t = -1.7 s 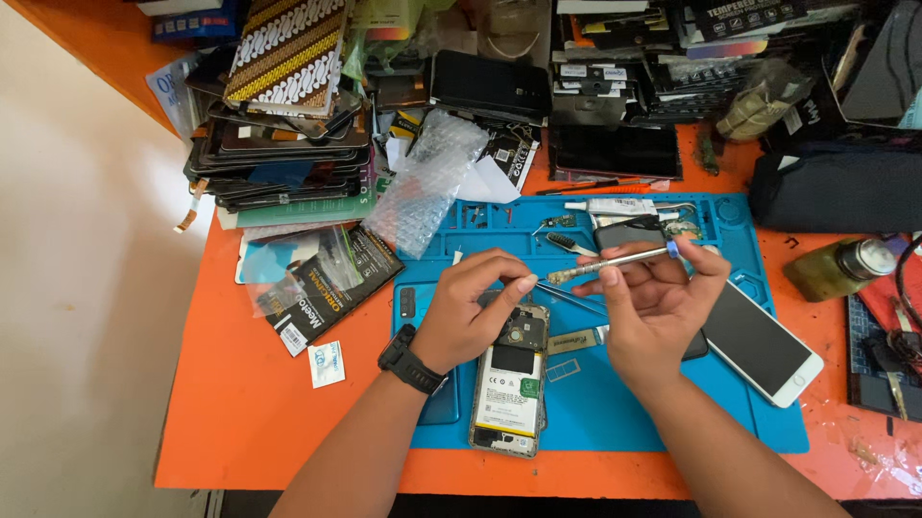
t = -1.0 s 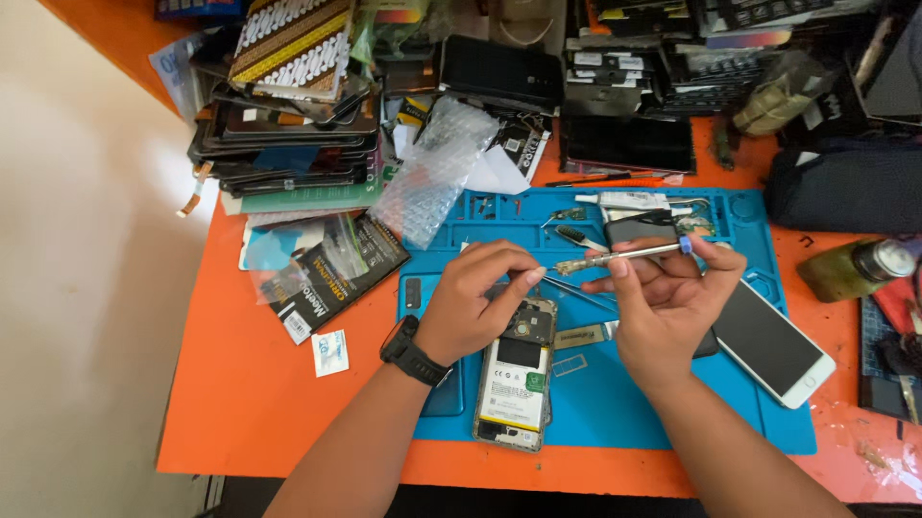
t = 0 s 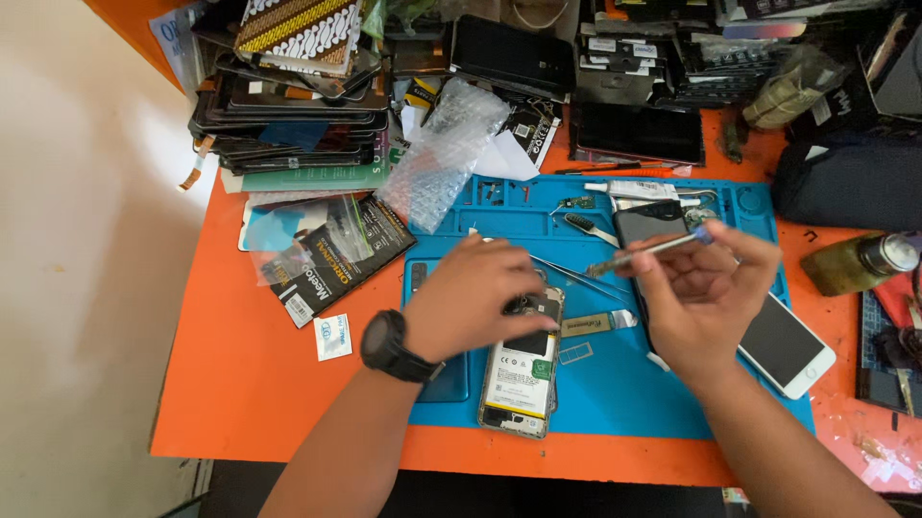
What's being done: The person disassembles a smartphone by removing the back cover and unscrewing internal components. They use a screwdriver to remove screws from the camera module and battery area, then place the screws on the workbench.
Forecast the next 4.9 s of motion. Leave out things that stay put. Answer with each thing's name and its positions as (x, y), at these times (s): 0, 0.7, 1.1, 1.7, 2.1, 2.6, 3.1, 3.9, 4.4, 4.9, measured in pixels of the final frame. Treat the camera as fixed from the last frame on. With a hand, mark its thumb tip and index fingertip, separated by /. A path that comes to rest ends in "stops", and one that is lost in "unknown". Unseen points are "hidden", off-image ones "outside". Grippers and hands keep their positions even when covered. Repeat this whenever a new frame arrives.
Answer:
silver screwdriver with blue cap: (651, 252) (602, 279) (588, 285) (589, 279) (589, 277) (594, 285) (587, 284) (631, 258) (627, 264) (632, 266)
left hand: (553, 330)/(543, 298) (560, 346)/(545, 316) (562, 350)/(544, 318) (550, 352)/(545, 316) (548, 351)/(545, 316) (548, 349)/(547, 308) (547, 351)/(547, 310) (567, 308)/(564, 285) (571, 288)/(577, 281) (568, 289)/(573, 291)
right hand: (644, 258)/(707, 234) (599, 286)/(639, 252) (580, 294)/(611, 268) (578, 288)/(609, 263) (572, 288)/(607, 258) (573, 295)/(610, 269) (568, 299)/(600, 265) (611, 278)/(688, 222) (602, 284)/(671, 231) (610, 284)/(684, 234)

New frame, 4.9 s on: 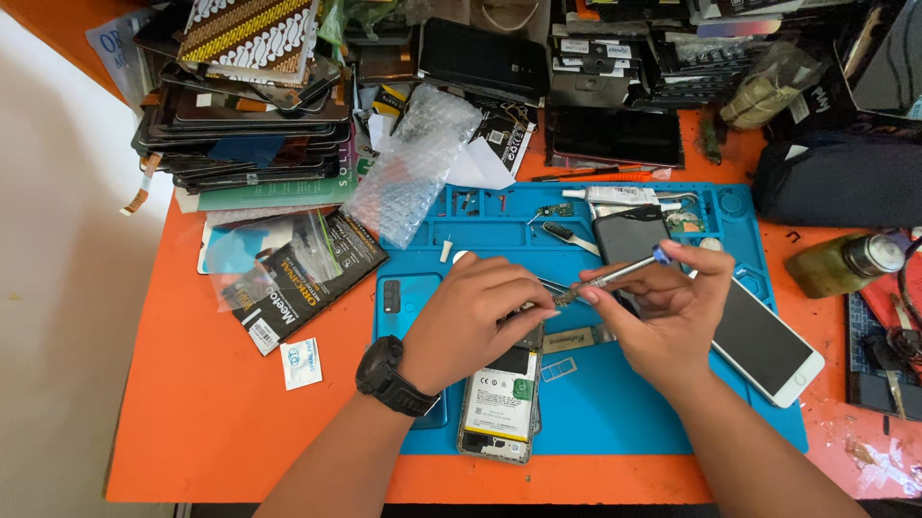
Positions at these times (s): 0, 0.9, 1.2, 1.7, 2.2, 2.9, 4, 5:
silver screwdriver with blue cap: (612, 276) (646, 274) (654, 293) (648, 295) (643, 288) (571, 293) (552, 292) (545, 297)
left hand: (546, 305)/(551, 306) (544, 303)/(548, 298) (550, 312)/(547, 309) (554, 315)/(556, 310) (551, 317)/(556, 309) (520, 360)/(503, 331) stops
right hand: (591, 295)/(665, 242) (619, 288)/(708, 256) (618, 302)/(723, 283) (612, 305)/(715, 289) (607, 299)/(709, 278) (547, 309)/(609, 267) (545, 307)/(578, 267) (538, 313)/(568, 283)

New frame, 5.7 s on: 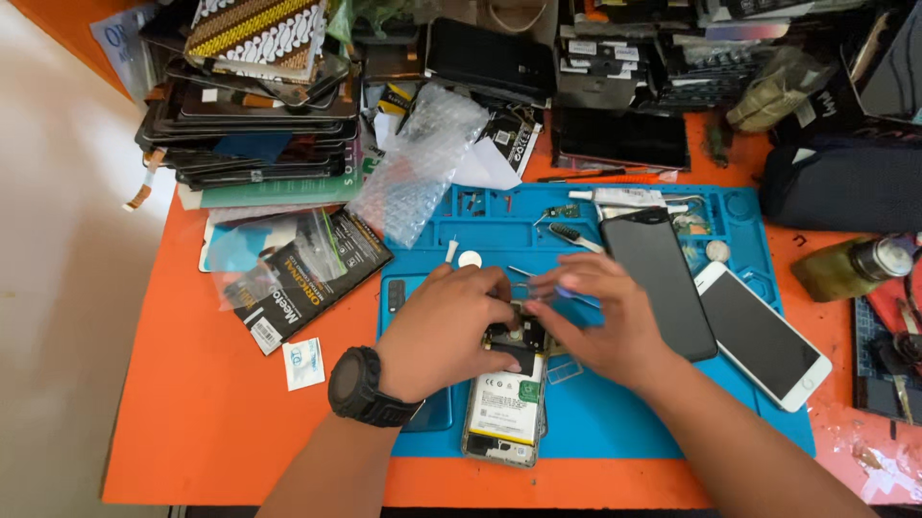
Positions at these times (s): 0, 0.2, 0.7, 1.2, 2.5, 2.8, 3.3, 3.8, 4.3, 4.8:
silver screwdriver with blue cap: (547, 294) (551, 288) (542, 297) (604, 250) (612, 257) (611, 260) (638, 258) stops
left hand: (513, 359)/(508, 333) (512, 359)/(507, 333) (512, 359)/(509, 331) (542, 314)/(533, 282) (556, 298)/(561, 291) (551, 288)/(555, 288) (558, 292)/(558, 292) (555, 289)/(558, 291) (556, 288)/(559, 290) (548, 282)/(555, 285)
right hand: (531, 305)/(560, 278) (542, 302)/(570, 277) (535, 309)/(549, 281) (589, 265)/(658, 211) (599, 267)/(661, 213) (598, 268)/(660, 211) (620, 265)/(711, 219) (622, 267)/(715, 221) (620, 267)/(713, 221) (615, 271)/(720, 228)

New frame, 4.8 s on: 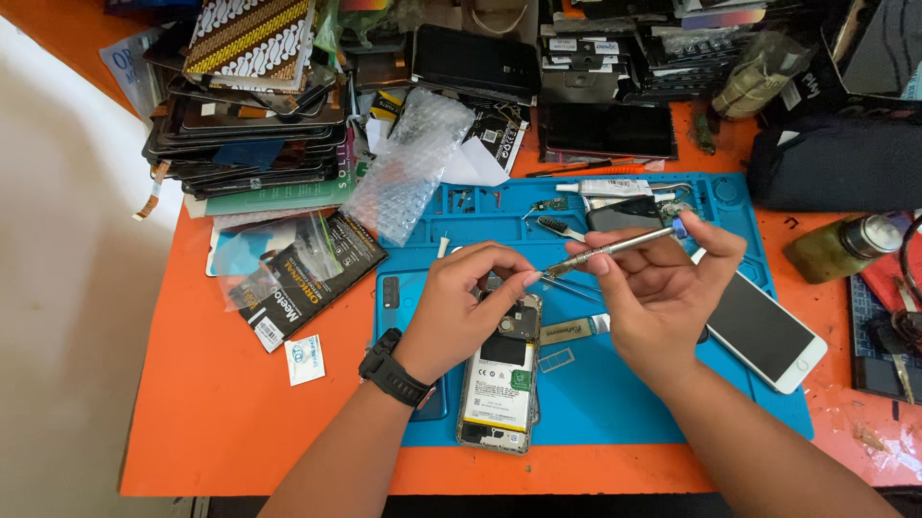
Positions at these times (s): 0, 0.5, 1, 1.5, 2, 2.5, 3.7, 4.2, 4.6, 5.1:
silver screwdriver with blue cap: (614, 249) (630, 252) (573, 305) (552, 316) (548, 315) (542, 320) (596, 285) (583, 296) (587, 288) (613, 283)
left hand: (528, 271)/(534, 274) (550, 332)/(530, 266) (507, 346)/(510, 342) (488, 332)/(512, 338) (486, 322)/(511, 337) (488, 323)/(513, 336) (547, 313)/(548, 294) (540, 303)/(535, 301) (537, 304)/(530, 302) (546, 307)/(538, 303)
right hand: (593, 259)/(689, 211) (614, 256)/(690, 227) (562, 318)/(606, 271) (537, 326)/(564, 286) (548, 331)/(563, 302) (535, 332)/(548, 302) (575, 302)/(641, 254) (565, 310)/(614, 266) (570, 302)/(626, 260) (586, 299)/(663, 268)

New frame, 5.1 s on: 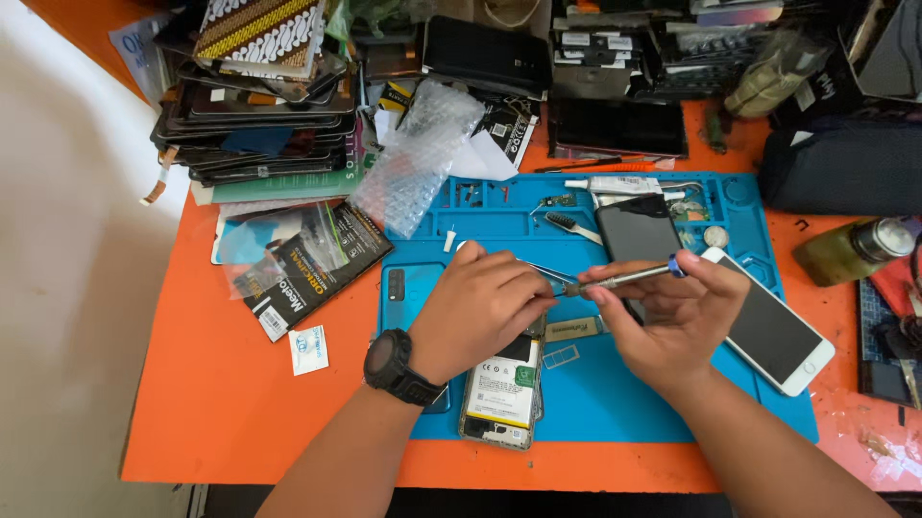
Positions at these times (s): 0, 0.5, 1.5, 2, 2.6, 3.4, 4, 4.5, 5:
silver screwdriver with blue cap: (624, 279) (613, 286) (611, 290) (617, 276) (543, 252) (521, 263) (505, 272) stops
left hand: (554, 303)/(546, 298) (555, 302)/(544, 299) (544, 284)/(541, 285) (550, 288)/(548, 277) (513, 339)/(495, 314) (508, 355)/(494, 315) (506, 360)/(493, 318) (503, 368)/(494, 316) (504, 369)/(495, 319)
right hand: (594, 295)/(676, 264) (588, 301)/(661, 278) (585, 298)/(667, 272) (587, 286)/(670, 256) (532, 271)/(583, 220) (511, 276)/(541, 236) (504, 282)/(516, 247) stops

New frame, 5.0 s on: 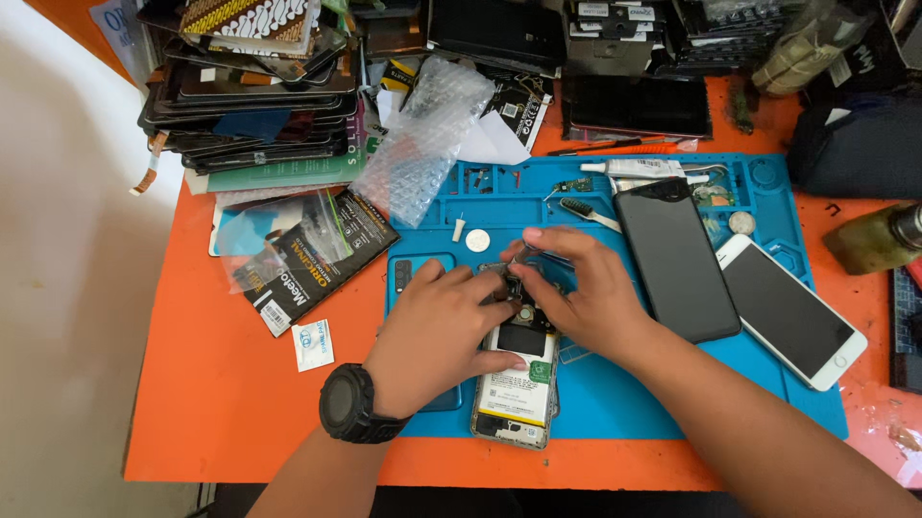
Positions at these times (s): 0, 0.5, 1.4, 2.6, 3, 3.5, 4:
silver screwdriver with blue cap: (521, 258) (506, 264) (600, 198) (601, 214) (595, 218) stops
left hand: (516, 364)/(507, 312) (521, 363)/(503, 314) (579, 360)/(511, 273) (551, 252)/(558, 222) (540, 246)/(547, 233) (546, 252)/(545, 246) (540, 245)/(536, 247)
right hand: (519, 267)/(525, 235) (506, 269)/(500, 233) (588, 223)/(574, 199) (582, 228)/(665, 172) (576, 230)/(644, 182) (568, 240)/(625, 197) (572, 238)/(635, 194)

